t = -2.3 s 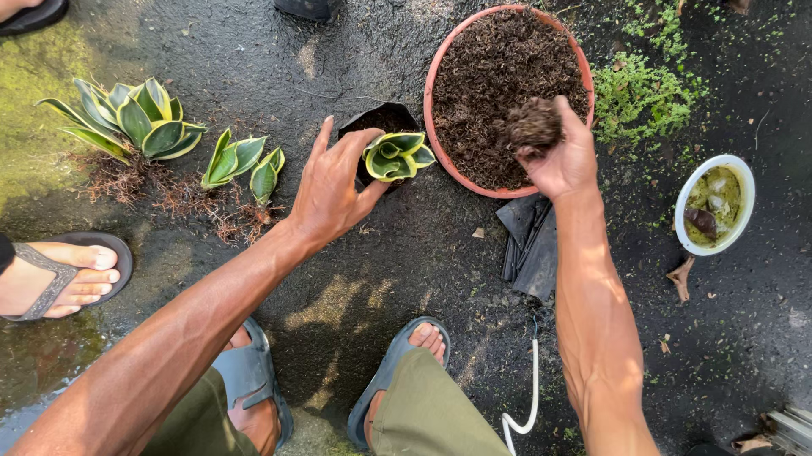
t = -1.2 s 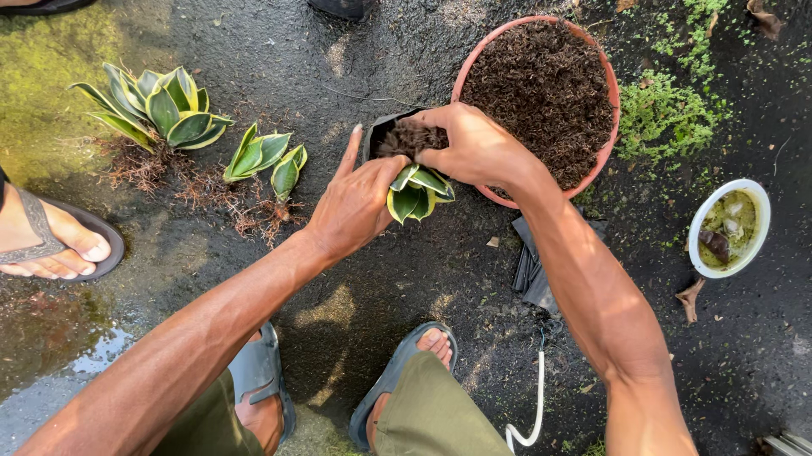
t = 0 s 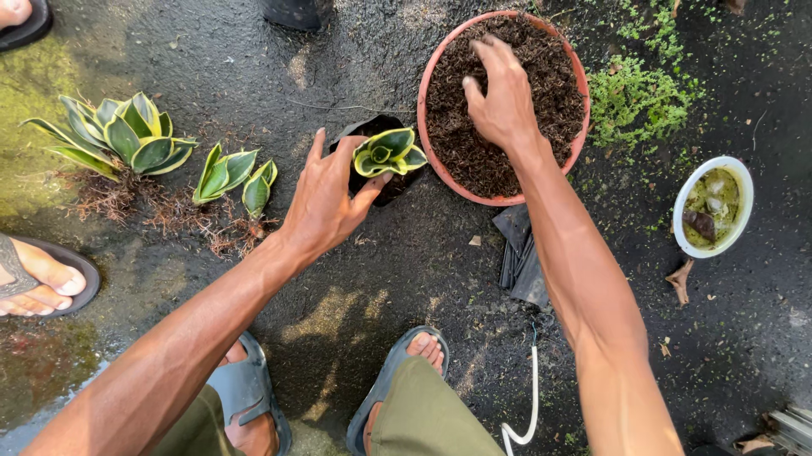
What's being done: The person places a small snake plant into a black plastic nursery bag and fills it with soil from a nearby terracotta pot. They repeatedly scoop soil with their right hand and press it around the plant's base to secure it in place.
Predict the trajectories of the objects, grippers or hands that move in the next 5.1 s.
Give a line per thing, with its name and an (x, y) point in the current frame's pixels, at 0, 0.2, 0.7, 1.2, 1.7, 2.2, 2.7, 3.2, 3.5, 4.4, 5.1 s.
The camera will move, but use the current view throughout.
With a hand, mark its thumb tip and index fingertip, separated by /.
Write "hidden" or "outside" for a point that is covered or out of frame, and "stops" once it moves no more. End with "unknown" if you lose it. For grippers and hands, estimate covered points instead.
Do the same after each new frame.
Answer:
small snake plant: (387, 155) (388, 155) (387, 152) (386, 146) (390, 156) (391, 171) (391, 180) (396, 185) (391, 188) (382, 155) (384, 139)
left hand: (384, 179)/(373, 143) (384, 183)/(372, 143) (385, 181)/(374, 136) (389, 172)/(374, 131) (388, 182)/(374, 138) (383, 194)/(371, 148) (387, 200)/(373, 154) (387, 203)/(377, 154) (382, 203)/(371, 156) (388, 182)/(363, 133) (388, 166)/(364, 143)
right hand: (470, 79)/(476, 43) (455, 74)/(466, 30) (459, 118)/(470, 89) (484, 143)/(489, 128) (463, 172)/(474, 124) (531, 124)/(520, 114) (499, 123)/(496, 103) (401, 162)/(385, 129) (389, 150)/(354, 132) (446, 107)/(448, 77) (495, 122)/(512, 88)

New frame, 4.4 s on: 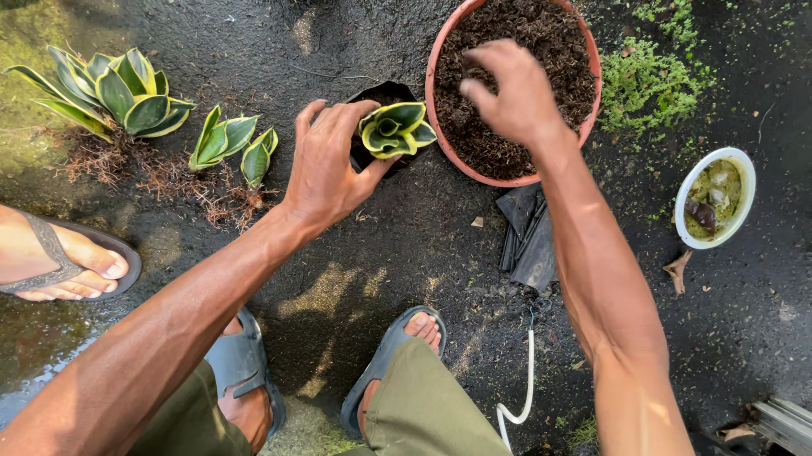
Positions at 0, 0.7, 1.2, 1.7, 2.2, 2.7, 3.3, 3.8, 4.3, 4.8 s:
small snake plant: (395, 130) (397, 113) (394, 109) (394, 106) (403, 102) (399, 105) stops
black plastic nursery bag: (384, 120) (395, 135) stops
left hand: (398, 160)/(375, 106) (399, 142)/(376, 117) (397, 138)/(379, 104) (397, 137)/(380, 100) (403, 132)/(383, 93) (398, 133)/(382, 104) (399, 143)/(386, 118) (394, 132)/(386, 123) (397, 132)/(392, 124) (396, 134)/(385, 135)
right hand: (461, 84)/(465, 53) (509, 104)/(529, 69) (496, 113)/(500, 104) (547, 123)/(527, 113) (439, 141)/(412, 132) (501, 148)/(589, 106) (413, 181)/(420, 162) (417, 143)/(427, 131) (393, 177)/(404, 168) (421, 155)/(427, 169)

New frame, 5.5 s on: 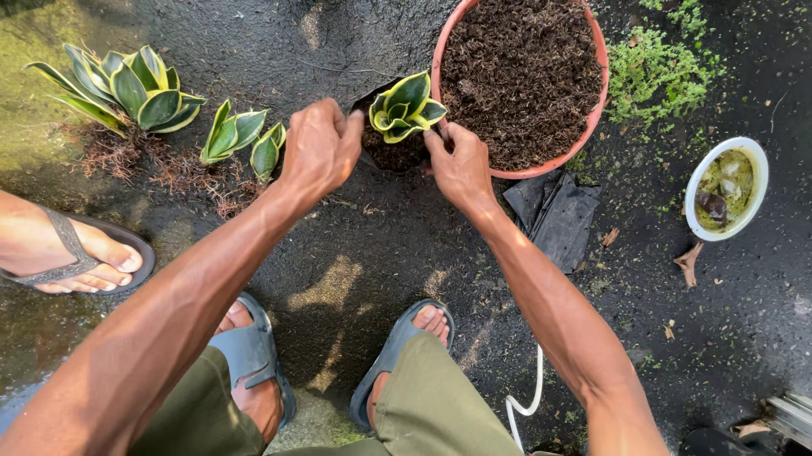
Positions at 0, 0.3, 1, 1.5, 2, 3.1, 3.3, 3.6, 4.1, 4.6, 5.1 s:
small snake plant: (403, 109) (413, 111) (408, 92) (411, 104) (436, 98) (402, 112) (402, 113) (403, 114) (398, 113) (403, 114) (402, 107)
left hand: (350, 115)/(342, 141) (350, 108)/(332, 132) (357, 130)/(340, 146) (361, 145)/(339, 159) (355, 128)/(338, 142) (401, 142)/(394, 98) (400, 145)/(397, 103) (396, 141)/(395, 106) (397, 151)/(390, 94) (404, 151)/(372, 75) (399, 155)/(384, 105)
right hand: (427, 132)/(432, 150) (439, 134)/(442, 149) (435, 136)/(443, 150) (422, 125)/(443, 129) (431, 136)/(439, 118) (434, 131)/(449, 137) (440, 127)/(443, 142) (432, 143)/(448, 128) (530, 96)/(547, 75) (506, 125)/(546, 95) (562, 104)/(556, 97)

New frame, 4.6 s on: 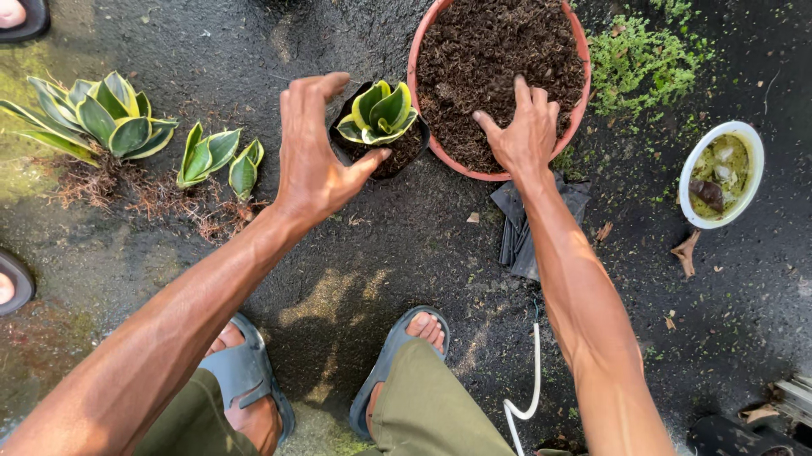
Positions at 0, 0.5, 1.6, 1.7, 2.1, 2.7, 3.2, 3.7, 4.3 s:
small snake plant: (378, 114) (378, 106) (380, 107) (380, 107) (380, 119) (381, 111) (407, 99) (406, 92) (406, 92)
black plastic nursery bag: (379, 132) (380, 127) (381, 127) (382, 128) (378, 126) (377, 125) (388, 122) (374, 116) (374, 116)
left hand: (382, 151)/(342, 76) (378, 155)/(359, 105) (384, 150)/(373, 98) (383, 151)/(375, 103) (376, 144)/(369, 108) (341, 135)/(320, 141) (338, 121)/(324, 134) (369, 179)/(362, 148) (374, 146)/(349, 107)
right hand: (488, 116)/(526, 83) (541, 92)/(535, 85) (437, 108)/(435, 84) (453, 102)/(447, 76) (387, 176)/(385, 141) (430, 127)/(448, 113) (427, 133)/(437, 145) (422, 164)/(420, 140) (404, 154)/(414, 140)

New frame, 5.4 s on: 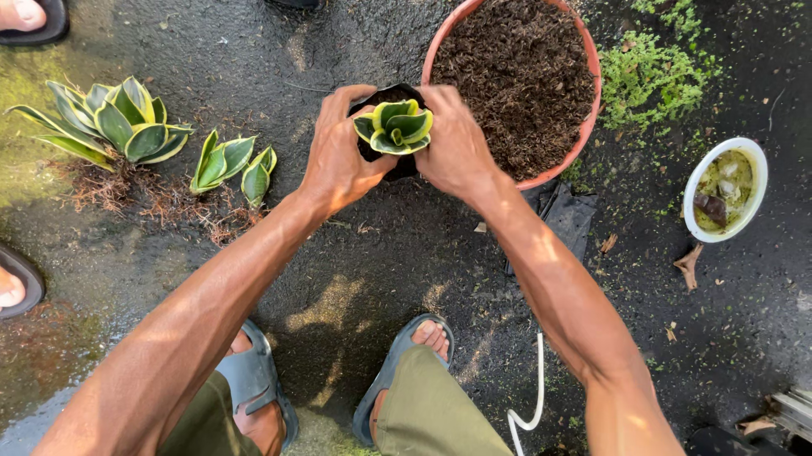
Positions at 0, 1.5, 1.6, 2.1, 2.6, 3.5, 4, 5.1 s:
small snake plant: (395, 128) (396, 143) (396, 152) (396, 145) (400, 140) (387, 124) stops
left hand: (393, 158)/(390, 112) (396, 164)/(395, 131) (390, 168)/(395, 132) (392, 168)/(396, 129) (402, 169)/(394, 121) (335, 147)/(314, 155) (341, 185)/(330, 182) (366, 192)/(357, 187)
right hand: (419, 132)/(411, 103) (483, 123)/(472, 99) (452, 125)/(440, 98) (436, 128)/(425, 106) (453, 127)/(460, 108) (465, 131)/(468, 124) (436, 181)/(452, 165) (445, 135)/(468, 99)

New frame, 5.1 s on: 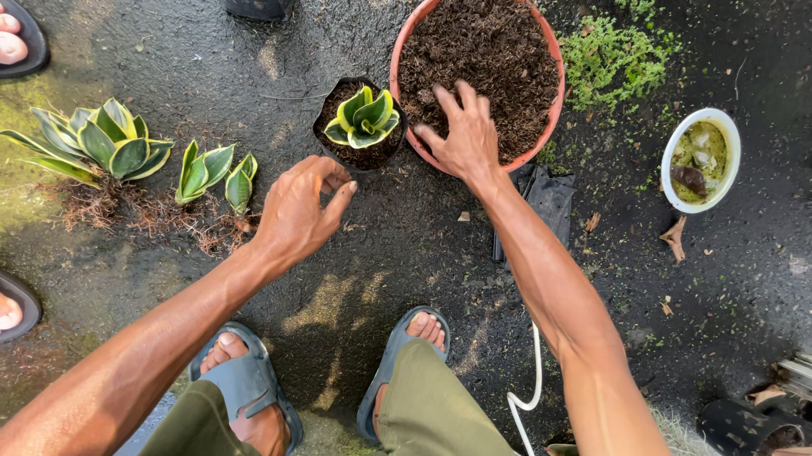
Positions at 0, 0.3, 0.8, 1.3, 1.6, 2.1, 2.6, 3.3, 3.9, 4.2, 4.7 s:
small snake plant: (363, 119) (363, 119) (363, 119) (361, 107) (358, 99) (363, 101) (359, 103) (363, 102) (360, 103) (363, 108) (370, 97)
left hand: (351, 188)/(342, 184) (341, 170)/(324, 153) (370, 152)/(312, 80) (371, 138)/(323, 77) (371, 136)/(341, 101) (374, 138)/(334, 90) (373, 140)/(302, 78) (386, 129)/(298, 74) (374, 147)/(310, 77) (353, 145)/(330, 118) (350, 125)/(340, 115)
right hand: (425, 128)/(444, 91) (455, 117)/(461, 98) (454, 110)/(454, 103) (481, 104)/(467, 103) (425, 118)/(403, 115) (423, 137)/(403, 134) (490, 111)/(503, 114) (454, 127)/(463, 110) (497, 115)/(475, 111) (435, 117)/(415, 114) (394, 136)/(374, 123)

